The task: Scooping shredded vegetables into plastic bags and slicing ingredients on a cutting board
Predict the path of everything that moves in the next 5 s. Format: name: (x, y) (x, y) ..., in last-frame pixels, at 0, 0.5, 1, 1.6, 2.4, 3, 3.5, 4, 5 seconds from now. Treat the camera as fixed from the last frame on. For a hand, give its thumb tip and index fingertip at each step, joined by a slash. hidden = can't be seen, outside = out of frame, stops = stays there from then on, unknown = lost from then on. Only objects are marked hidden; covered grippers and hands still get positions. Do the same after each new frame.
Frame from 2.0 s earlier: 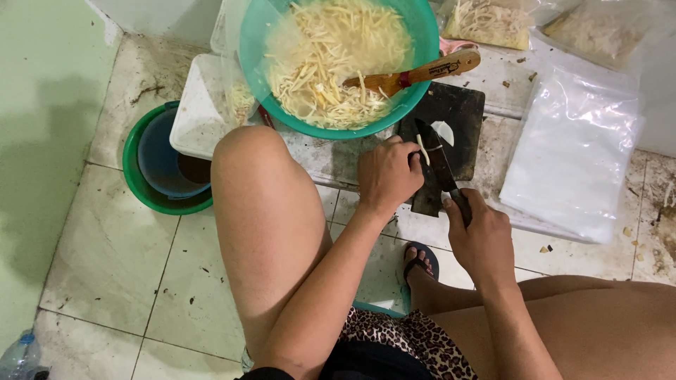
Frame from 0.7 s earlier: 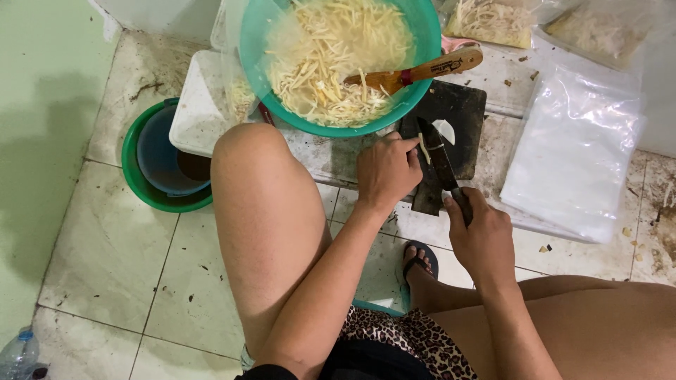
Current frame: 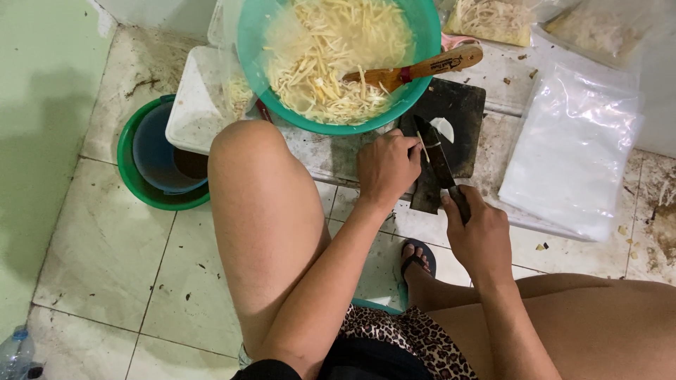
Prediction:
left hand: (414, 148)/(415, 142) (416, 149)/(415, 143) (416, 149)/(415, 141) (420, 155)/(414, 142) (421, 158)/(413, 141) (412, 155)/(413, 141) (406, 160)/(419, 146) stops

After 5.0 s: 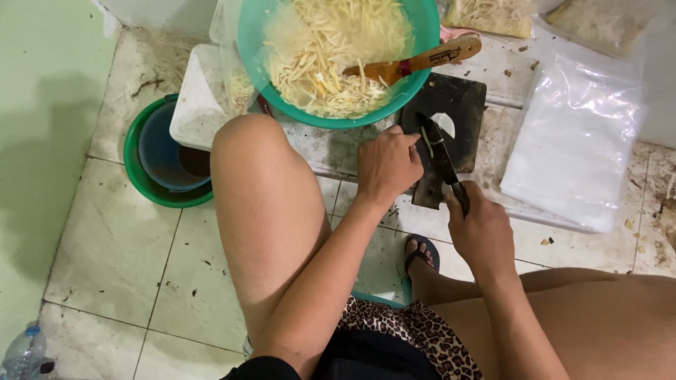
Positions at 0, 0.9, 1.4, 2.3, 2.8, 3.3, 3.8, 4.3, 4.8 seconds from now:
dark-bladed kitchen knife: (446, 169) (459, 185) (470, 176) (468, 173) (439, 170) (438, 168) (440, 167) stops
thin pale vegetable strip: (427, 142) (436, 155) (453, 134) (447, 136) (424, 136) stops
left hand: (407, 148)/(416, 137) (415, 148)/(414, 139) (442, 135)/(439, 132) (429, 136)/(424, 129) (409, 156)/(412, 147) (408, 151)/(417, 140) (406, 150)/(421, 135) stops
right hand: (450, 197)/(458, 196) (466, 215)/(470, 215) (485, 200)/(467, 205) (475, 200)/(467, 203) (441, 202)/(452, 187) (439, 202)/(448, 182) (444, 198)/(454, 178) (451, 199)/(460, 181) (447, 203)/(457, 184)

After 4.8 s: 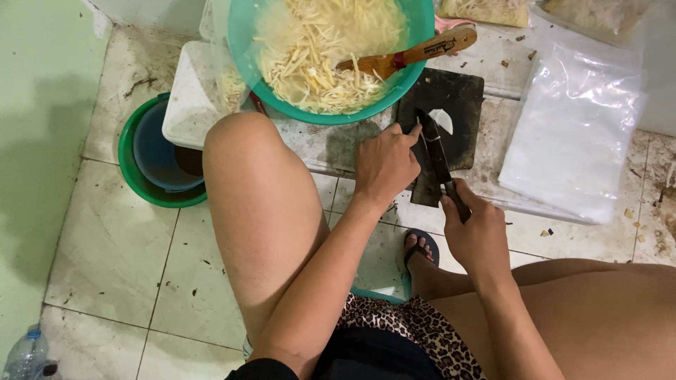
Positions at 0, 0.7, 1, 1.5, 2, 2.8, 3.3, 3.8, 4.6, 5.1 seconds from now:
dark-bladed kitchen knife: (440, 166) (463, 198) (465, 201) (486, 194) (474, 192) (460, 195) (463, 191) (453, 189) (388, 93) (525, 128)
left hand: (401, 144)/(417, 128) (404, 147)/(417, 129) (409, 143)/(420, 117) (404, 131)/(415, 118) (416, 139)/(417, 137) (417, 143)/(421, 136) (410, 140)/(408, 136) (412, 144)/(414, 140) (411, 151)/(406, 148) (414, 142)/(418, 131)
right hand: (444, 199)/(455, 180) (481, 243)/(490, 220) (486, 246)/(494, 220) (499, 232)/(509, 213) (491, 223)/(494, 210) (485, 228)/(480, 213) (488, 223)/(483, 208) (482, 222)/(475, 206) (417, 123)/(418, 108) (548, 166)/(562, 141)

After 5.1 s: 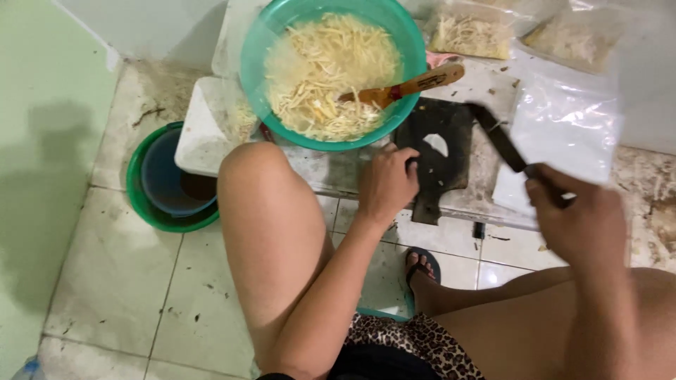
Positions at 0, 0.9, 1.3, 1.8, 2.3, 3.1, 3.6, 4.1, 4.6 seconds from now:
dark-bladed kitchen knife: (512, 154) (510, 178) (500, 186) (494, 190) (474, 207) (462, 175) (442, 168) (439, 168) (434, 170)
white half-moon vegetable slice: (436, 144) (444, 149) (444, 147) (443, 155) (445, 155) (432, 153) stops
left hand: (411, 167)/(415, 156) (430, 142)/(438, 133) (425, 148)/(436, 138) (428, 161)/(426, 150) (432, 179)/(428, 165) (420, 168)/(422, 160) (413, 163)/(424, 154) (410, 166)/(424, 153) (409, 169)/(424, 155)
right hand: (534, 188)/(545, 166) (525, 210)/(528, 193) (516, 214)/(519, 200) (513, 218)/(513, 204) (488, 243)/(496, 224) (460, 206)/(470, 195) (440, 196)/(451, 189) (436, 197)/(446, 191) (425, 204)/(435, 192)

